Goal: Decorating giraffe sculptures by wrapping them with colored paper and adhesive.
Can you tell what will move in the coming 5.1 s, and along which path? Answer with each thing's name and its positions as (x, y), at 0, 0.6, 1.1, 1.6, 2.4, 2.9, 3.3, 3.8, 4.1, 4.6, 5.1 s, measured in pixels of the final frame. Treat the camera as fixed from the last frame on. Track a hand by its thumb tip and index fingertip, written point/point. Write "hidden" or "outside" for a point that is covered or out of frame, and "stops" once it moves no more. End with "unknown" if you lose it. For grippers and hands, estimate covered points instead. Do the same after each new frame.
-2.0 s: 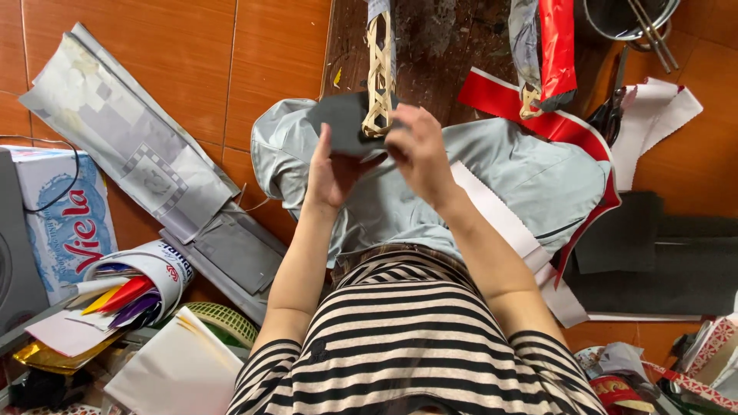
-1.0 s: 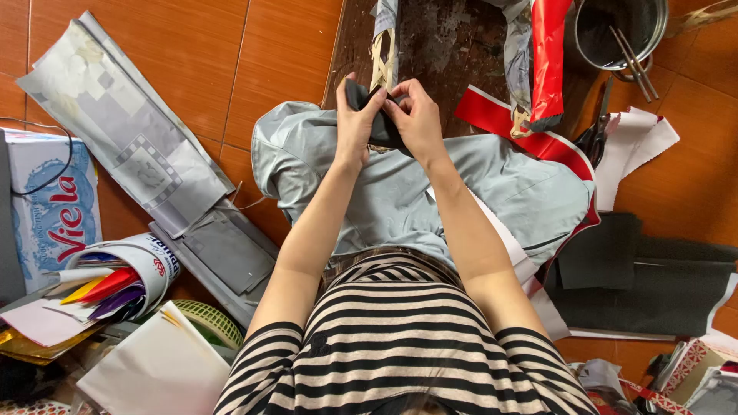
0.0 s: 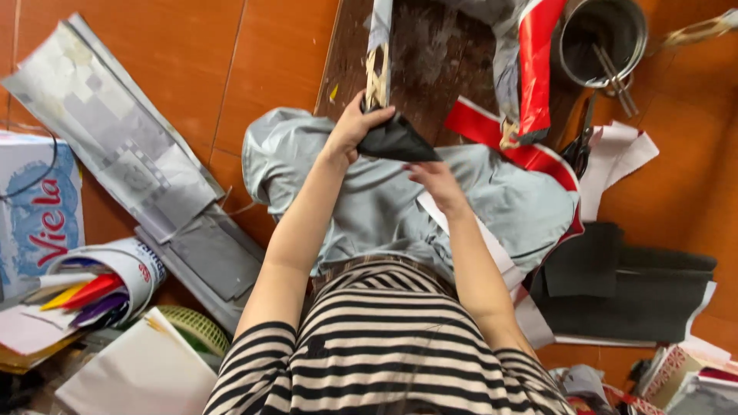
black paper piece: (394, 139) (365, 138) (362, 160) (307, 176) (253, 216) (253, 214) (247, 218) (248, 216) (254, 214) (193, 281) (193, 281)
woven giraffe sculpture with red leg: (473, 9) (450, 11) (469, 7) outside (320, 28) (320, 28) (310, 26) (310, 25) (312, 17) (262, 80) (262, 80)
left hand: (391, 114)/(383, 95) (378, 97)/(392, 108) (347, 93)/(380, 94) (364, 101)/(360, 106) (354, 97)/(347, 98) (353, 95)/(346, 96) (352, 92)/(346, 92) (354, 91)/(346, 91) (353, 92)/(346, 91) (349, 79)/(298, 37) outside
right hand: (409, 171)/(405, 156) (390, 99)/(403, 84) (350, 73)/(380, 38) (420, 89)/(439, 65) (435, 124)/(455, 95) (435, 124)/(454, 96) (437, 121)/(455, 92) (437, 120)/(456, 91) (438, 119)/(457, 91) (442, 119)/(462, 90) (448, 123)/(468, 93)

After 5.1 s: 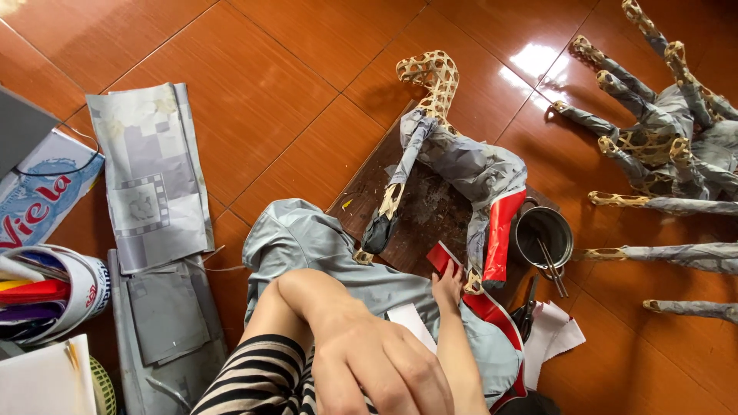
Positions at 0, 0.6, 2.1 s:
left hand: outside (334, 412)/(338, 404) outside

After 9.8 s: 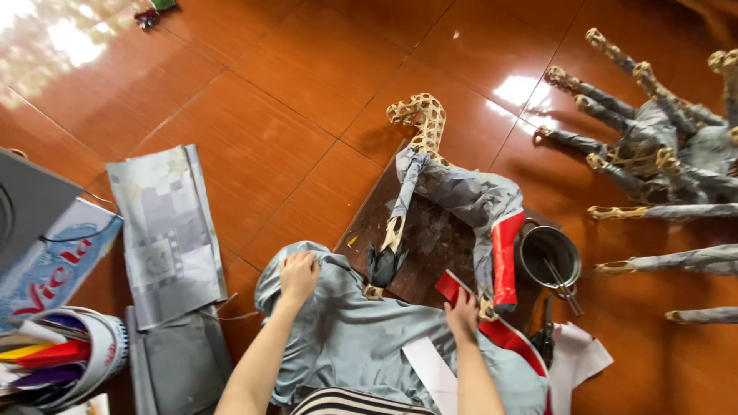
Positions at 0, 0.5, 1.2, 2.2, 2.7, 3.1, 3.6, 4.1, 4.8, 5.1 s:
red paper strip with white backing: (503, 334) (506, 333) (565, 353) (558, 317) (551, 322) (540, 316) (560, 324) (535, 316) (518, 310) (516, 304)
left hand: (316, 260)/(314, 255) (315, 262)/(312, 258) (311, 261)/(308, 257) (309, 260)/(306, 259) (317, 259)/(314, 259) (319, 254)/(316, 254) (367, 222)/(376, 204) outside (535, 307)/(554, 291) (534, 308)/(548, 291)
right hand: (444, 299)/(462, 281) (457, 301)/(463, 289) (599, 370)/(597, 363) (536, 256)/(537, 256) (525, 265)/(523, 255) (552, 283)/(556, 260) (588, 324)/(615, 314) (548, 319)/(575, 298) (535, 301)/(558, 280) (531, 299)/(552, 277)

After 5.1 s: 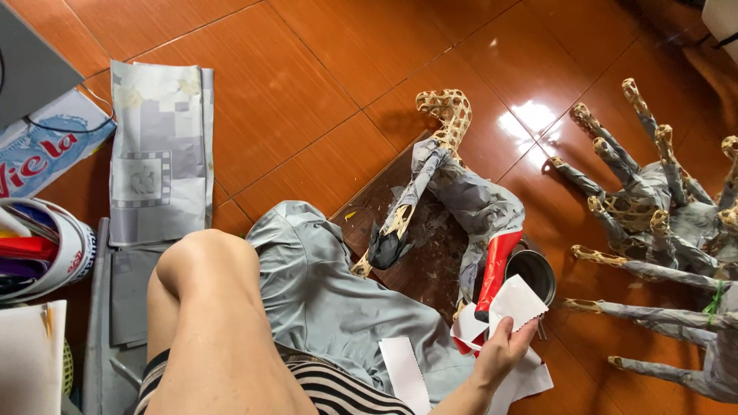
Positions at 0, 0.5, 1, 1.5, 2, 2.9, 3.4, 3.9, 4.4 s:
red paper strip with white backing: (496, 316) (495, 314) (492, 311) (479, 305) (469, 323) (428, 281) (435, 280) stops
left hand: (508, 323)/(526, 311) (461, 316)/(489, 333) (403, 358)/(435, 368) (363, 248)/(364, 246) (356, 265)/(358, 261) (373, 250)/(373, 255) (367, 250)/(368, 256) (360, 246)/(359, 254) (369, 256)/(367, 249)
right hand: (515, 315)/(540, 300) (509, 319)/(531, 305) (504, 315)/(520, 302) (472, 301)/(478, 286) (438, 302)/(438, 289) (394, 286)/(402, 268) (410, 285)/(409, 284) (411, 276)/(415, 271) (406, 278)/(409, 275)

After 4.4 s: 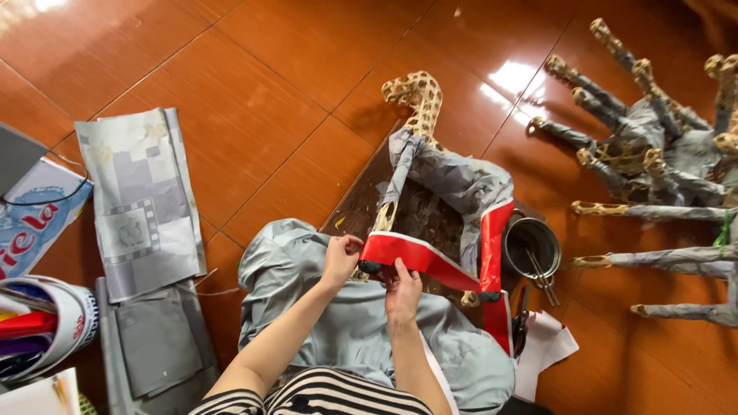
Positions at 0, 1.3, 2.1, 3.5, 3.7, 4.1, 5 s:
black paper piece: (371, 266) hidden (376, 281) (372, 275) (375, 274) (380, 268) (386, 272)
red paper strip with white backing: (429, 258) (430, 276) (422, 277) (329, 184) (418, 195) (426, 249) (398, 248)
woven giraffe sculpture with red leg: (453, 178) (452, 186) (462, 200) (456, 197) (457, 197) (463, 194) (468, 187)
left hand: (361, 247)/(358, 241) (386, 252)/(379, 245) (395, 130)/(411, 87) (362, 203)/(356, 202) (414, 235)/(416, 224) (382, 261)/(372, 257) (379, 268)/(363, 235)
right hand: (399, 260)/(402, 257) (384, 239)/(373, 239) (379, 245)/(375, 244) (371, 255)/(388, 240) (379, 260)/(381, 255) (394, 259)/(387, 258) (376, 240)/(367, 241)

